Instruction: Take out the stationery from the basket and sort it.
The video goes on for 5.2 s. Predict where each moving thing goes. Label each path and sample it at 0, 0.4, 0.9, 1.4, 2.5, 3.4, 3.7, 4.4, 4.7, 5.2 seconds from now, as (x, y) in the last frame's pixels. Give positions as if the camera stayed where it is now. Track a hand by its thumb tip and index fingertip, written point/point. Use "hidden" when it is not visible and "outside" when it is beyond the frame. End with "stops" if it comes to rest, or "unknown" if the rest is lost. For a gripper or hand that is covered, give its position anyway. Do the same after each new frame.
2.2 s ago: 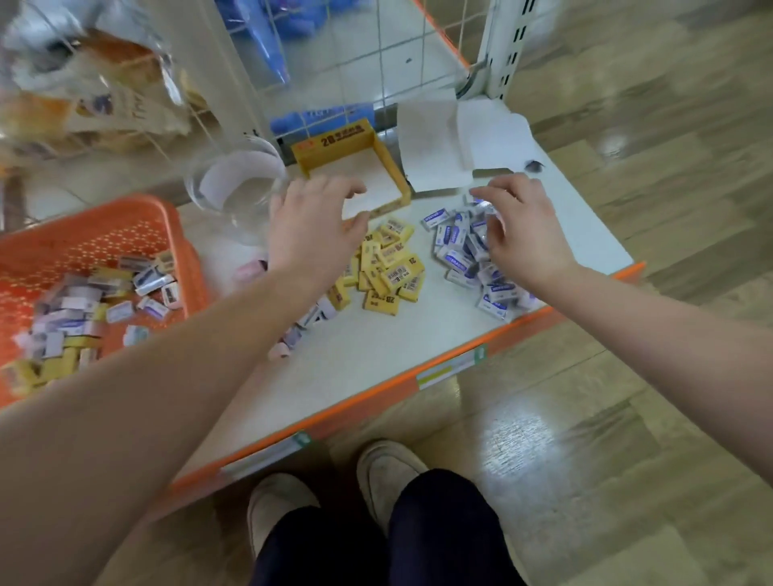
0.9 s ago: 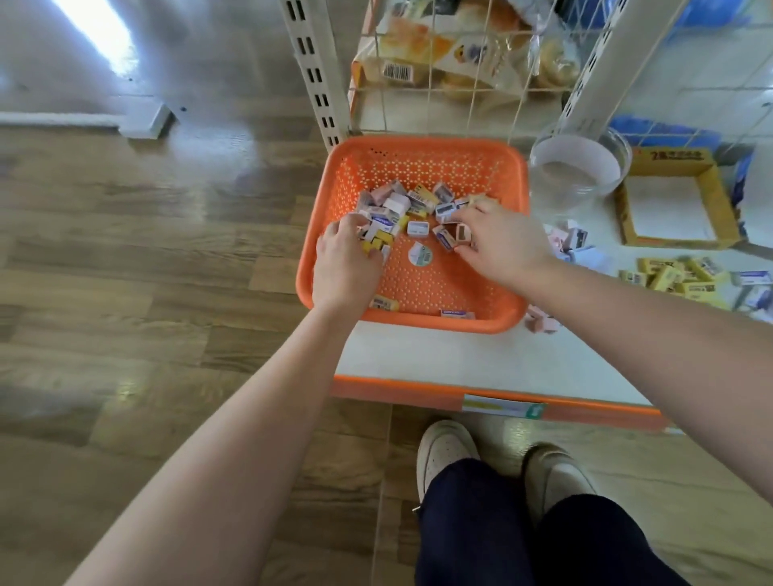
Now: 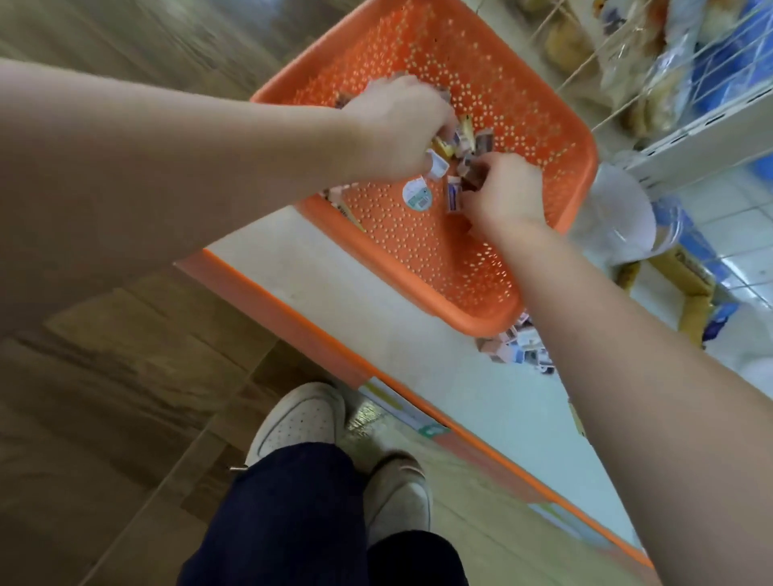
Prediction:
light blue pencil sharpener: hidden (472, 165) (479, 162) hidden hidden (592, 321) hidden hidden hidden hidden
white and blue eraser: (454, 195) (454, 195) (454, 195) (454, 195) (454, 195) (454, 195) (454, 195) (442, 196) (429, 197) (435, 188)
pale pink pencil sharpener: (457, 243) (457, 243) (457, 243) (457, 243) (457, 243) (457, 243) (457, 243) (457, 243) (457, 250) (474, 208)
left hand: (424, 146)/(447, 124) (431, 174)/(443, 155) (429, 174)/(440, 156) unknown
right hand: (473, 179)/(472, 171) (469, 182)/(477, 155) (475, 181)/(490, 154) unknown

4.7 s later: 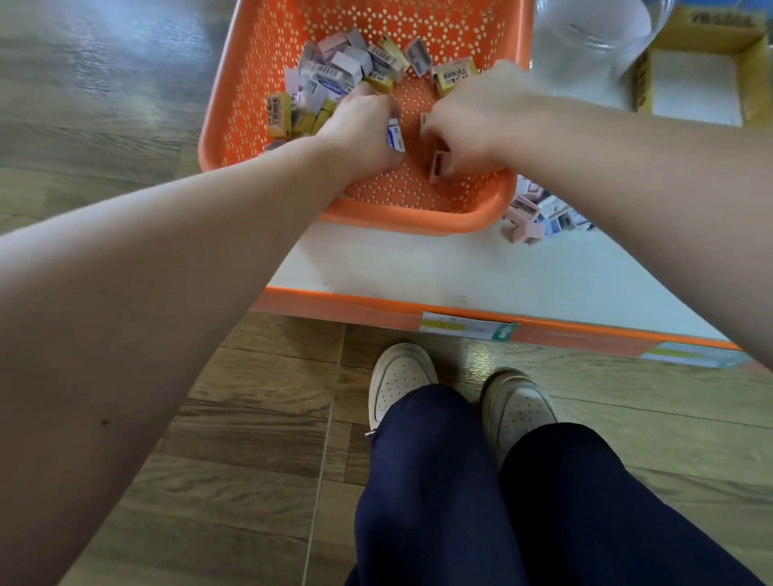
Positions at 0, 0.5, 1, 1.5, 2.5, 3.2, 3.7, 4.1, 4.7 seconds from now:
white and blue eraser: (395, 135) (394, 124) (490, 7) (690, 135) (625, 133) outside hidden hidden hidden
pale pink pencil sharpener: (440, 166) (431, 119) (630, 67) outside hidden hidden hidden hidden hidden
left hand: (400, 152)/(395, 107) (404, 137)/(393, 102) (522, 35)/outside (748, 156)/outside (683, 153)/(732, 23) (734, 239)/(746, 161) (723, 300)/(750, 200) (664, 225)/(657, 140) (638, 226)/(650, 158)
right hand: (431, 174)/(433, 153) (425, 127)/(427, 78) (609, 97)/(614, 34) outside (715, 113)/(717, 85) outside outside (692, 243)/(721, 186) (671, 229)/(711, 158)

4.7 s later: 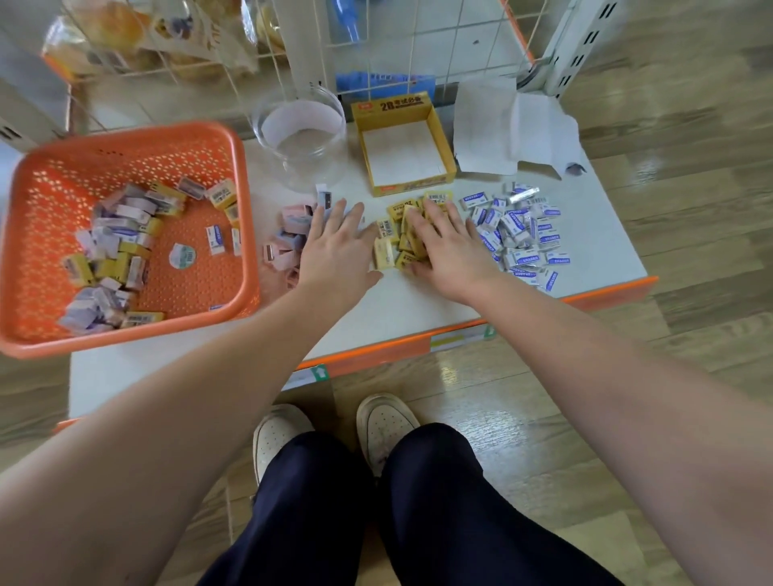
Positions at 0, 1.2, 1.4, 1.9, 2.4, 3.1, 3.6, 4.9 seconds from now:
white and blue eraser: hidden hidden hidden hidden (120, 297) (146, 263) (253, 172) (545, 228)
white and blue eraser: hidden hidden hidden hidden hidden (93, 262) (146, 196) (476, 224)
left hand: (383, 264)/(374, 215) (76, 296)/(78, 254) (112, 299)/(103, 277) (107, 294)/(117, 273) (102, 299)/(130, 282) (91, 266)/(102, 256) (127, 202)/(134, 186) (473, 234)/(479, 220)
right hand: (407, 257)/(413, 204) (159, 268)/(136, 232) (145, 278)/(120, 247) (147, 310)/(136, 291) (136, 319)/(138, 293) (151, 259)/(159, 255) (260, 167)/(269, 170) (541, 239)/(539, 211)

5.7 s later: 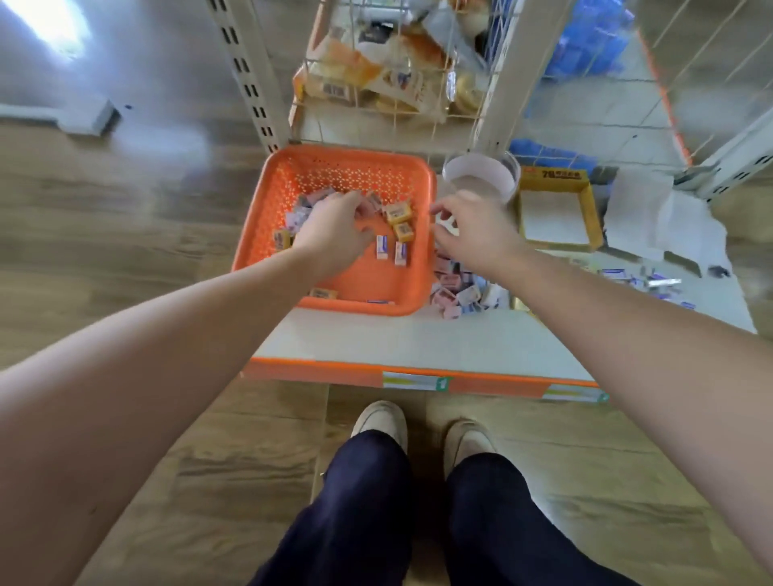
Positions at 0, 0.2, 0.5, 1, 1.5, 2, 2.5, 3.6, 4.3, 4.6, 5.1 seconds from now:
white and blue eraser: (382, 246) (382, 246) (383, 245) (386, 260) (369, 254) (398, 248) (562, 261) hidden hidden hidden hidden
yellow eraser: (322, 292) (322, 292) (322, 292) (322, 292) (333, 291) (342, 263) (509, 240) hidden hidden hidden hidden
white and blue eraser: (378, 302) (378, 302) (378, 302) (378, 302) (378, 302) (378, 302) (378, 302) (378, 302) (378, 302) (379, 305) (363, 260)
white and blue eraser: hidden hidden hidden hidden hidden hidden hidden hidden hidden (317, 285) (327, 257)
left hand: (366, 231)/(369, 216) (324, 249)/(325, 234) (328, 272)/(335, 251) (321, 265)/(334, 246) (325, 282)/(341, 283) (341, 269)/(347, 253) (509, 235)/(508, 216) (511, 230)/(519, 222) (320, 280)/(325, 273) (312, 284)/(322, 273) (321, 274)/(327, 263)
right hand: (433, 221)/(430, 207) (384, 239)/(383, 224) (381, 254)/(371, 229) (388, 257)/(387, 244) (368, 267)/(359, 234) (397, 260)/(389, 224) (553, 273)/(567, 236) (590, 288)/(603, 265) (378, 289)/(367, 274) (381, 300)/(381, 290) (368, 260)/(364, 248)

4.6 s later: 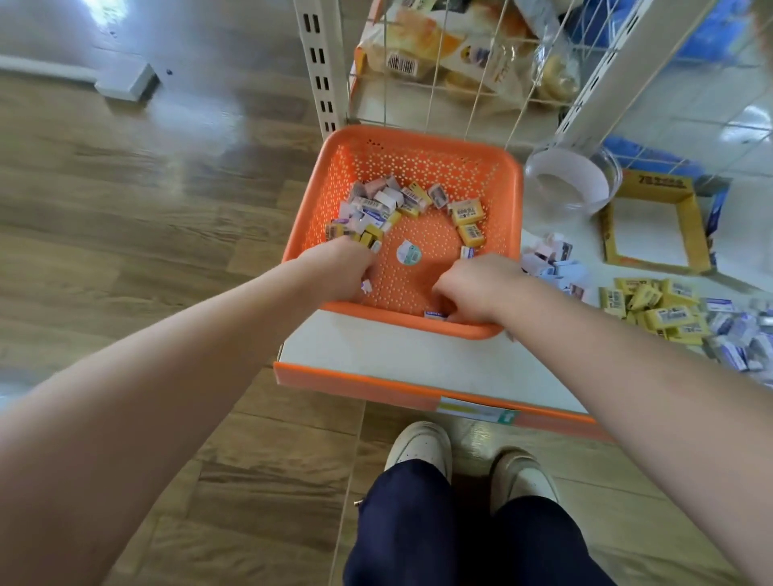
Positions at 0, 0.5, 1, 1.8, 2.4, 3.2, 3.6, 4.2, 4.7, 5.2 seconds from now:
white and blue eraser: (436, 315) (424, 263) (593, 242) outside outside hidden hidden hidden hidden hidden
white and blue eraser: (366, 286) (381, 256) (483, 240) (772, 333) hidden hidden hidden hidden hidden hidden
left hand: (361, 286)/(371, 273) (373, 276)/(380, 263) (475, 227)/(475, 224) (768, 320)/(769, 324) (753, 294)/(756, 290) (384, 237)/(389, 222) (371, 225)/(379, 200) (377, 233)/(375, 202) (388, 248)/(366, 192) (387, 234)/(377, 196)
right hand: (440, 311)/(439, 299) (432, 265)/(426, 249) (605, 256)/(601, 237) outside outside (470, 224)/(461, 197) (458, 230)/(447, 201) (426, 228)/(429, 166) (401, 232)/(392, 184) (419, 238)/(408, 196)

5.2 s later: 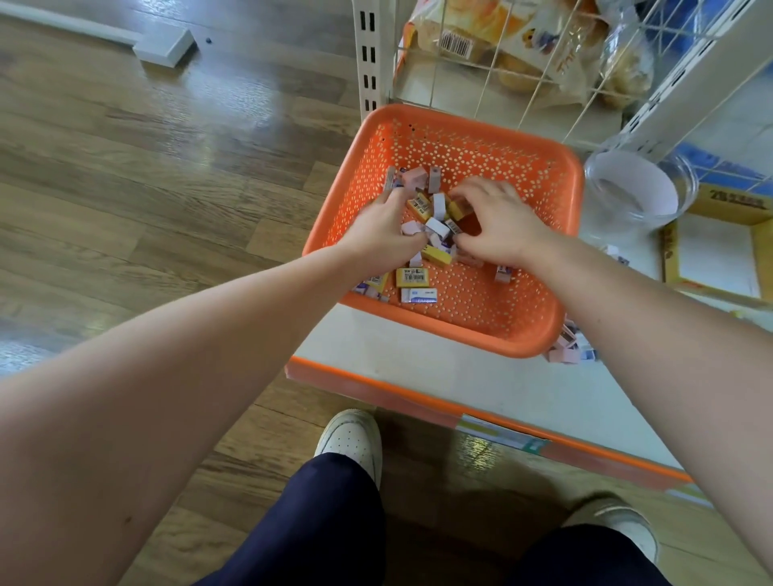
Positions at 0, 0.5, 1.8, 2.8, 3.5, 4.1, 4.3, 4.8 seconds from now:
pink pencil sharpener: hidden (418, 230) (484, 181) (606, 284) hidden hidden hidden hidden
whitish pencil sharpener: (437, 227) (444, 232) (582, 170) (636, 268) hidden hidden hidden hidden
left hand: (420, 230)/(413, 187) (415, 247)/(426, 209) (488, 191)/(491, 167) (622, 303)/(622, 270) (441, 268)/(448, 242) (431, 275)/(429, 242) (407, 263)/(415, 251) (410, 222)/(408, 214)
right hand: (455, 237)/(447, 191) (473, 225)/(440, 219) (572, 180)/(567, 155) (652, 288)/(646, 247) (505, 231)/(487, 225) (465, 255)/(463, 257) (445, 265)/(444, 250) (454, 257)/(446, 231)

